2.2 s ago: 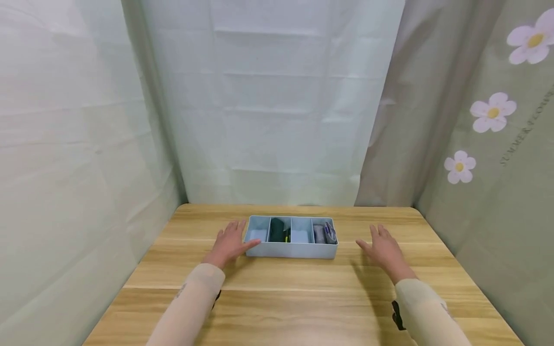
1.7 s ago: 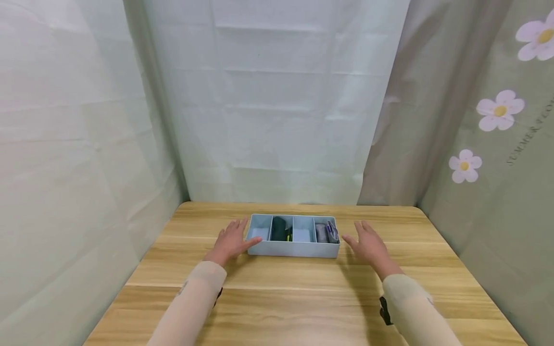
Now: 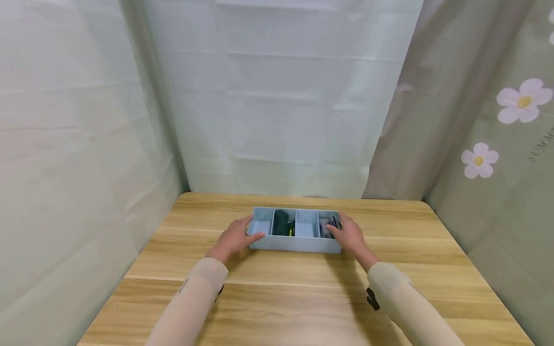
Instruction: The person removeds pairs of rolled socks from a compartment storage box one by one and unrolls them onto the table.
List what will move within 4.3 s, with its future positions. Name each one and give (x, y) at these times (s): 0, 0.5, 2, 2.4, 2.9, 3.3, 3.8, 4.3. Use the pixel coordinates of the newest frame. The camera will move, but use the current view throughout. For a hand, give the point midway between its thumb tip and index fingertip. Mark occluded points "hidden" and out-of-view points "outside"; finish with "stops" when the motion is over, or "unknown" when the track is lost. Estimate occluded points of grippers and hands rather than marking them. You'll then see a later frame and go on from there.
right hand: (325, 219) (320, 224) (316, 228) (316, 229) (317, 231) (318, 232) (318, 232) (320, 227)

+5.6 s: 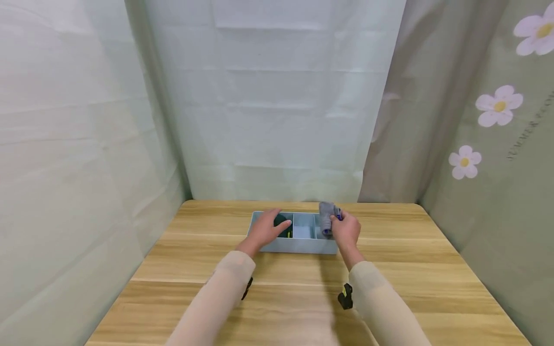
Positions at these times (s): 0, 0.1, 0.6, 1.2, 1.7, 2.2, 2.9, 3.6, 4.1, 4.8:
gray socks with blue label: (328, 216) (329, 216) (322, 216) (321, 227) (317, 247) (320, 259) (336, 282) (354, 283) stops
left hand: (278, 216) (282, 216) (305, 220) (305, 226) (300, 234) (308, 247) (319, 269) (336, 272) (328, 271) (333, 279)
right hand: (325, 215) (325, 215) (318, 213) (314, 226) (322, 227) (317, 247) (334, 266) (350, 268) stops

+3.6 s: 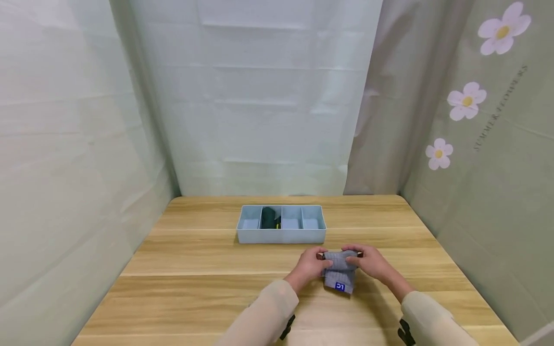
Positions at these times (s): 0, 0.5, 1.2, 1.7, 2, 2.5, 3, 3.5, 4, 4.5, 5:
left hand: (322, 259) (314, 259) (320, 265) (329, 271) (329, 273) (329, 278) stops
right hand: (336, 255) (339, 257) (338, 256) (338, 254) (338, 254) (337, 253) (335, 253) (334, 251) (334, 250) (334, 249) (334, 244)

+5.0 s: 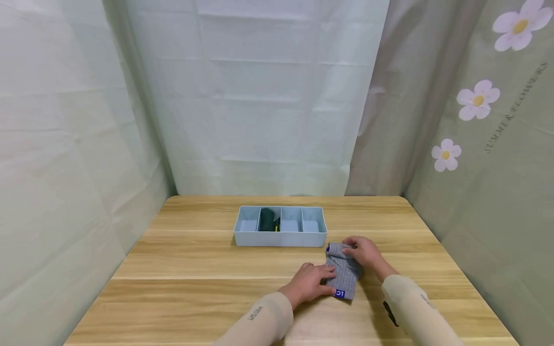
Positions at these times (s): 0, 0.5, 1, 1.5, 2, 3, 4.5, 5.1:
right hand: (335, 248) (334, 250) (335, 249) (335, 243) (338, 242) (338, 235) (339, 235) (337, 230)

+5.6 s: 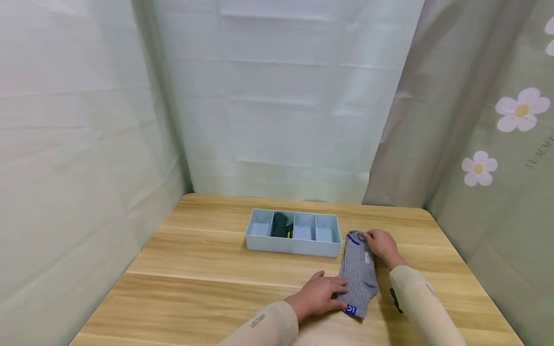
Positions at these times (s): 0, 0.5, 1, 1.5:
right hand: (355, 237) (356, 241) (342, 242) (344, 241)

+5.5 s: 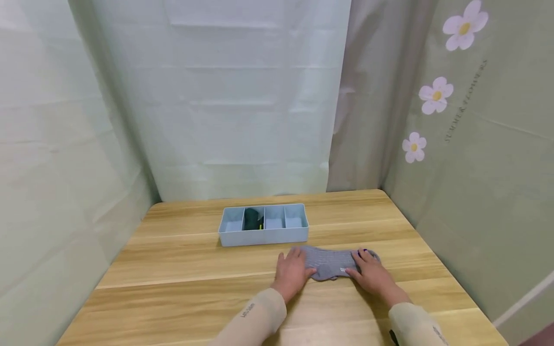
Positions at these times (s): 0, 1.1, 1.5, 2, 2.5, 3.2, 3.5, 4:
gray socks with blue label: (332, 263) (343, 264) (342, 264) (342, 261) (340, 260) (340, 258) (336, 258) (334, 264)
left hand: (301, 264) (312, 259) (318, 266) (317, 258) (318, 262) (320, 259) (314, 256) (306, 255)
right hand: (341, 264) (354, 269) (346, 269) (345, 271) (342, 266) (335, 271) (329, 271) (333, 261)

